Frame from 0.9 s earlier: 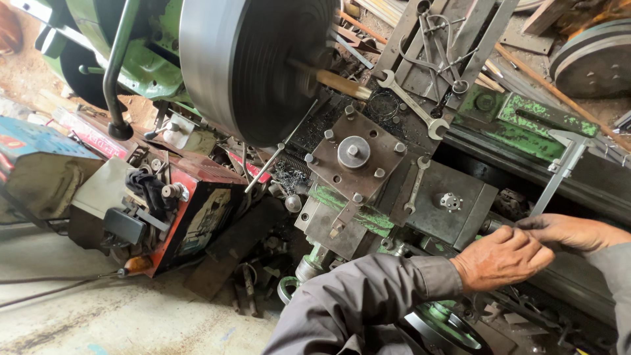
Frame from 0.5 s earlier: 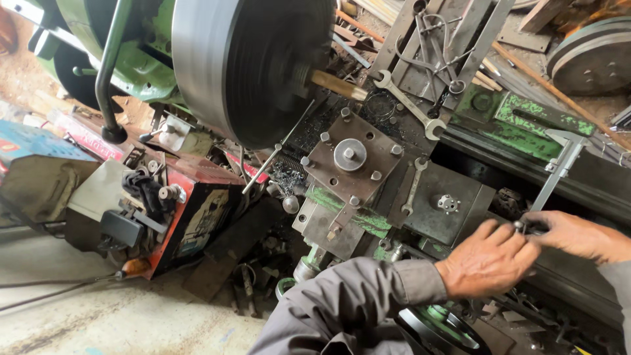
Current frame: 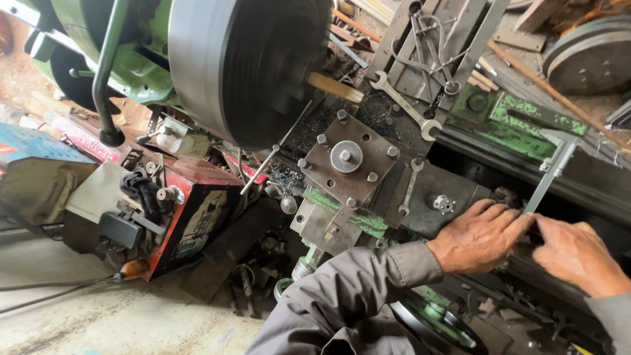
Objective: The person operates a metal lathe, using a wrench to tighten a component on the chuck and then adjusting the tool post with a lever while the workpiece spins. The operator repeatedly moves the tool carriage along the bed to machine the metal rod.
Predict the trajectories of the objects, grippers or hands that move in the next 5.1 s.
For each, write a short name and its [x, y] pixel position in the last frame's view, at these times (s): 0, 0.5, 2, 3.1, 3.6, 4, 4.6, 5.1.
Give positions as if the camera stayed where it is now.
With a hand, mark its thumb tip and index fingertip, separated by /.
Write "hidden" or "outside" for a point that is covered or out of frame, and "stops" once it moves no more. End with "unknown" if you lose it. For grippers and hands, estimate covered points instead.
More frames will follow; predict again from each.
dark metal crank handle: [527, 238] [524, 241] [510, 262] hidden [518, 225] [523, 226] hidden hidden
left hand: [510, 250]/[530, 213] [499, 242]/[514, 223] [547, 236]/[517, 241] [525, 255]/[528, 245] [530, 258]/[532, 255] [545, 274]/[532, 256] [524, 254]/[537, 233] [525, 250]/[529, 234]
right hand: [540, 250]/[535, 221] [537, 255]/[535, 237] [490, 254]/[516, 248] [507, 240]/[500, 235] [509, 236]/[498, 231] [519, 240]/[515, 214] [534, 254]/[535, 225] [532, 251]/[540, 245]

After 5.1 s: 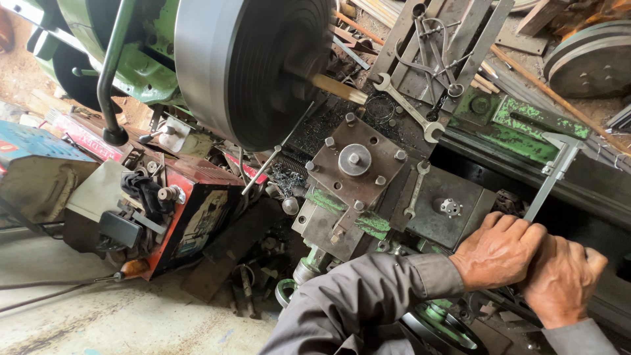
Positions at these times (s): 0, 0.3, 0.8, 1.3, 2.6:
left hand: [527, 254]/[531, 238] [529, 255]/[522, 244] [532, 253]/[524, 246] [527, 253]/[525, 245] [519, 247]/[517, 237]
right hand: [533, 255]/[541, 249] [535, 255]/[540, 249] [522, 258]/[522, 237] [530, 263]/[532, 257] [503, 270]/[505, 257]

